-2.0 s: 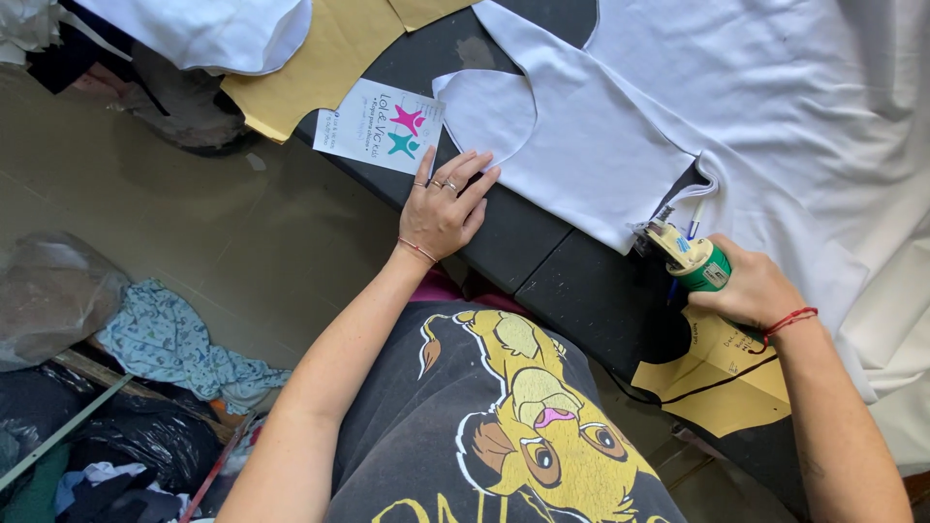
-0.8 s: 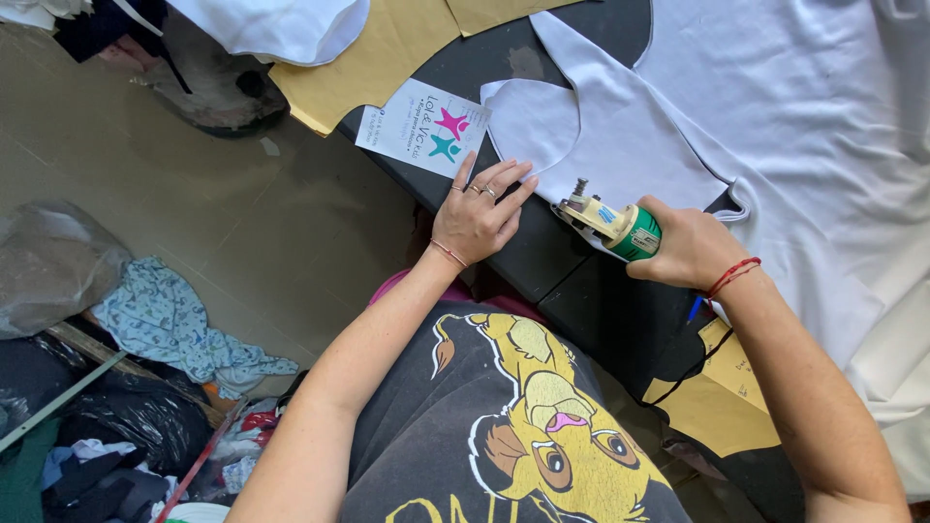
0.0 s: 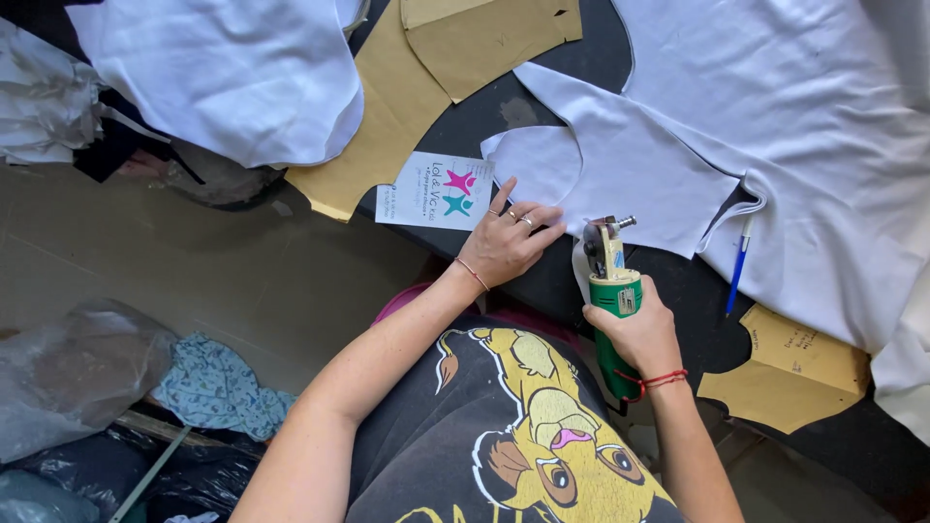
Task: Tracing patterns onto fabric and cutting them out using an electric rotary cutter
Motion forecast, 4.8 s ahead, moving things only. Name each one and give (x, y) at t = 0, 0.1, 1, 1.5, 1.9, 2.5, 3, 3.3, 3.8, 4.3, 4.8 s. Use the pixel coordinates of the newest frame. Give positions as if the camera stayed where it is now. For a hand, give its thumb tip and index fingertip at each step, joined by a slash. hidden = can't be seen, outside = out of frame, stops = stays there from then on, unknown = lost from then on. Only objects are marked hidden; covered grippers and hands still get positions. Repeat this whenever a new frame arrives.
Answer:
green electric rotary cutter: (613, 295) (613, 289) (599, 246) (595, 206) (615, 177) (671, 309) (825, 402) (806, 378) (787, 377) stops
small white cut fabric panel: (661, 186) (661, 186) (661, 186) (661, 186) (661, 186) (661, 186) (661, 186) (661, 186) (652, 190) (651, 190) outside
white fabric offcut: (535, 160) (535, 160) (535, 160) (535, 160) (535, 160) (567, 156) (570, 153) (587, 189) (217, 254) outside hidden
left hand: (545, 230)/(561, 222) (547, 229)/(563, 224) (541, 190)/(595, 91) (543, 189)/(593, 92) (542, 189)/(594, 91) (565, 152)/(589, 83) (567, 189)/(548, 156) (588, 227)/(564, 216) (198, 271)/(188, 244) (11, 130)/outside outside
right hand: (581, 304)/(618, 286) (581, 301)/(618, 284) (569, 231)/(606, 236) (568, 166)/(602, 198) (598, 126)/(625, 166) (642, 301)/(687, 297) (783, 390)/(846, 421) (768, 371)/(839, 392) (687, 223)/(715, 221) (690, 183)/(706, 190) outside

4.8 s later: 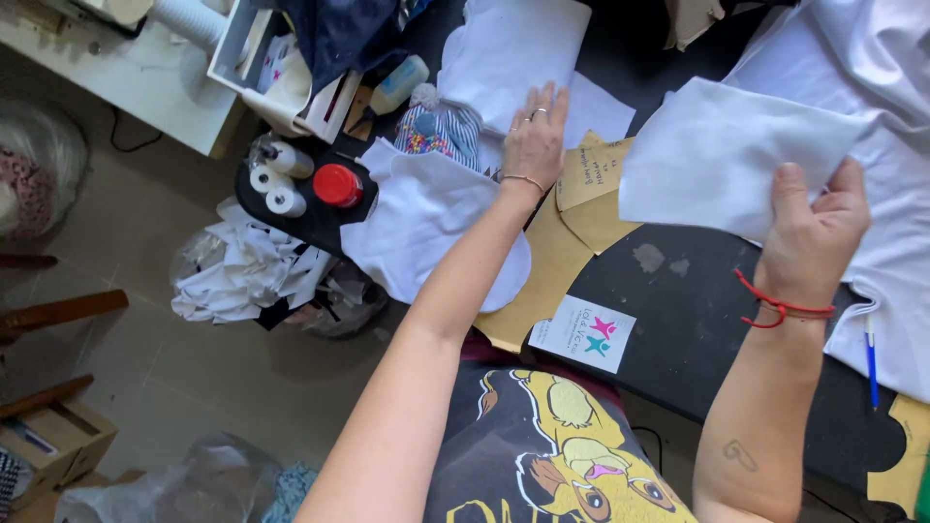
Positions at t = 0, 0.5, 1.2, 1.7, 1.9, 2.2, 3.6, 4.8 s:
large white fabric sheet: (879, 189) (879, 189) (879, 189) (879, 189) (879, 189) (879, 189) outside outside
small white cut fabric panel: (734, 157) (588, 99) (585, 126) stops
blue pen with white cap: (872, 363) (872, 363) (872, 363) (872, 363) (872, 363) (881, 359) (791, 283) (791, 283)
folded white cut fabric pieces: (509, 58) (510, 17) (502, 79) stops
left hand: (549, 134)/(564, 95) (490, 42)/outside (734, 303)/(746, 301) (924, 413)/(925, 406) outside (929, 424)/(917, 405) (814, 333)/(816, 332) (874, 296)/(865, 295)
right hand: (783, 162)/(800, 154) (666, 104)/(671, 89) (915, 449)/outside outside outside outside outside outside

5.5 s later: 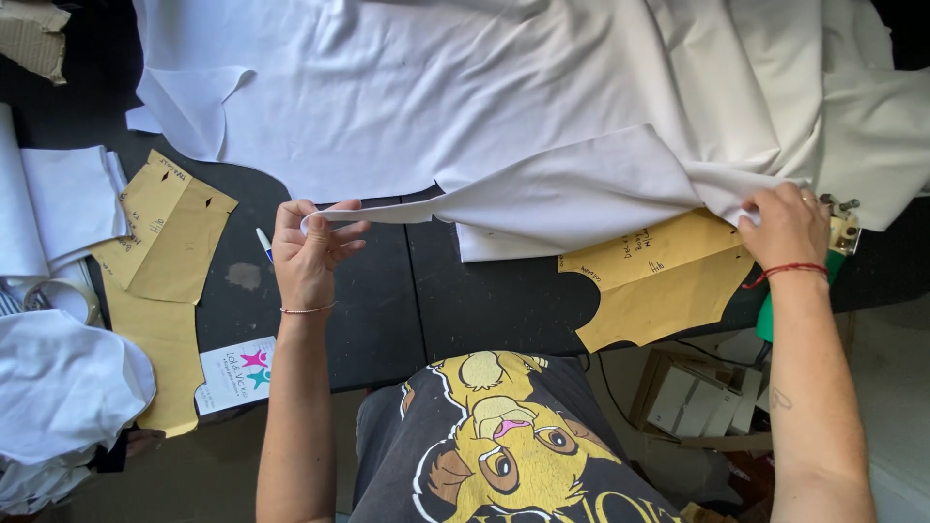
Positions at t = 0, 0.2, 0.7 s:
large white fabric sheet: (552, 109) (554, 108) (515, 129)
left hand: (316, 211)/(314, 217) (295, 205)/(295, 210) (425, 342)/(436, 326)
right hand: (750, 218)/(750, 204) (759, 212)/(763, 211) (594, 243)/(584, 273)

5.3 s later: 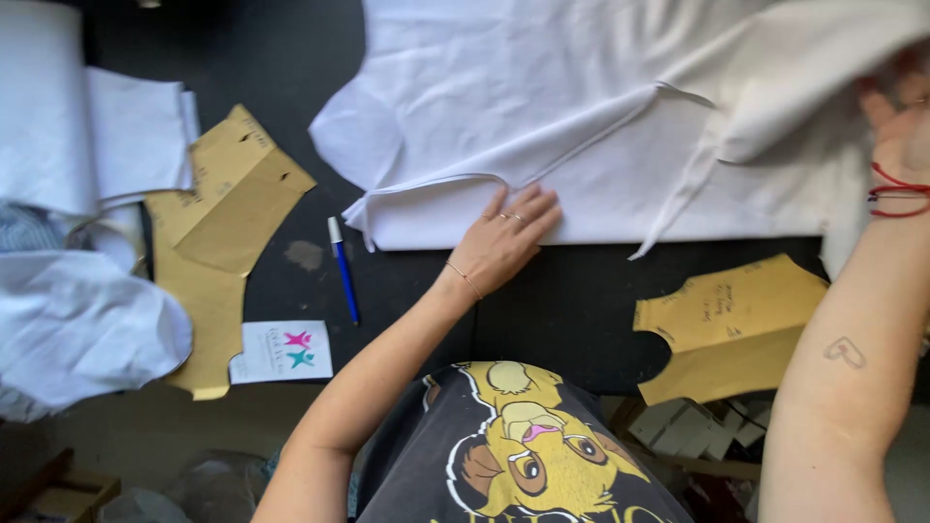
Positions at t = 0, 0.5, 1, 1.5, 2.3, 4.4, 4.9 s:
large white fabric sheet: (639, 123) (671, 201) (551, 156) (551, 156) (551, 156) (586, 109) (587, 90)
brown paper bodysuit pattern, deep neckline: (727, 331) (723, 334) (697, 357) (601, 176) (572, 207) (634, 331) (634, 331)
left hand: (532, 245)/(554, 207) (464, 170)/(500, 125) (445, 214)/(418, 171) (389, 207)/(372, 171) (382, 208)/(371, 171) (386, 190)/(361, 187) (385, 151)/(362, 148)
right hand: (917, 69)/outside (769, 321)/(807, 276) (776, 320)/(783, 314) (672, 158)/(681, 137) (662, 200)/(668, 184) unknown

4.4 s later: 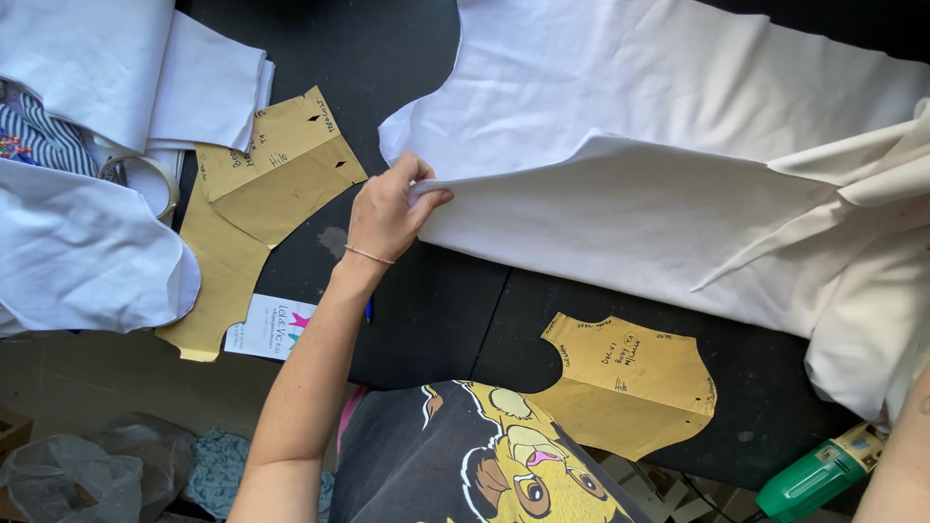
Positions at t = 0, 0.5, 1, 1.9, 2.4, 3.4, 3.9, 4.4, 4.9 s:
large white fabric sheet: (683, 174) (665, 152) (651, 151) (725, 203) stops
brown paper bodysuit pattern, shallow neckline: (218, 276) (218, 276) (218, 276) (218, 276) (208, 267) (446, 335) (606, 210) stops
left hand: (449, 197)/(427, 187) (453, 161)/(433, 151) (519, 182)/(531, 170) (424, 236)/(426, 185) (236, 252)/(156, 222) (383, 345)/(426, 354) (463, 218)/(458, 182) (500, 184)/(485, 128) (554, 232)/(589, 206)

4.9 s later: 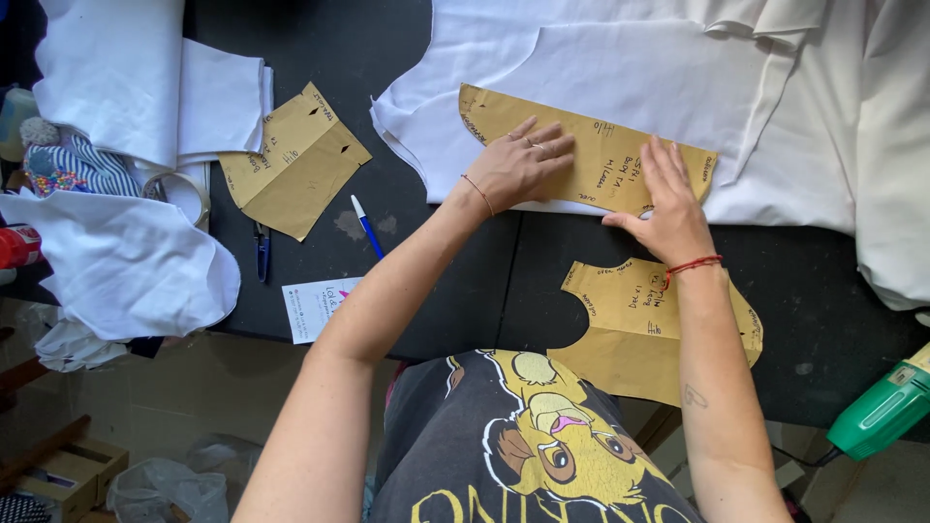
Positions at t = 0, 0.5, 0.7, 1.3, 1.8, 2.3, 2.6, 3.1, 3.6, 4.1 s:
large white fabric sheet: (683, 94) (683, 94) (683, 94) (683, 94) (683, 94) (683, 94) (683, 94) (683, 94) (683, 94) (758, 96)
brown paper bodysuit pattern, shallow neckline: (593, 154) (585, 157) (586, 158) (585, 158) (588, 154) (594, 166) (709, 51) (586, 137) (593, 115) (596, 127)
left hand: (548, 190)/(575, 156) (539, 200)/(567, 177) (539, 192)/(566, 177) (545, 193)/(562, 179) (544, 200)/(561, 182) (560, 198)/(558, 182) (558, 107)/(553, 93) (469, 152)/(450, 134) (466, 131)/(443, 86) (431, 162)/(392, 150)
right hand: (602, 218)/(644, 147) (612, 222)/(619, 167) (619, 212)/(621, 176) (616, 224)/(617, 173) (625, 208)/(617, 199) (611, 216)/(628, 166) (808, 126)/(780, 82) (616, 211)/(599, 200) (599, 221)/(601, 182) (809, 225)/(813, 228)

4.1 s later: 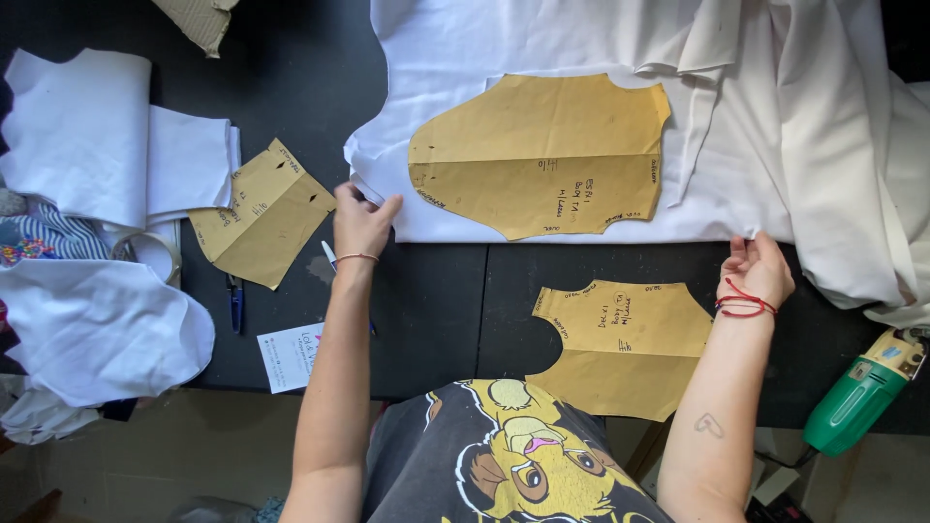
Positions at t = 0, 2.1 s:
large white fabric sheet: (683, 123) (579, 75)
left hand: (398, 198)/(361, 189) (398, 230)/(389, 228)

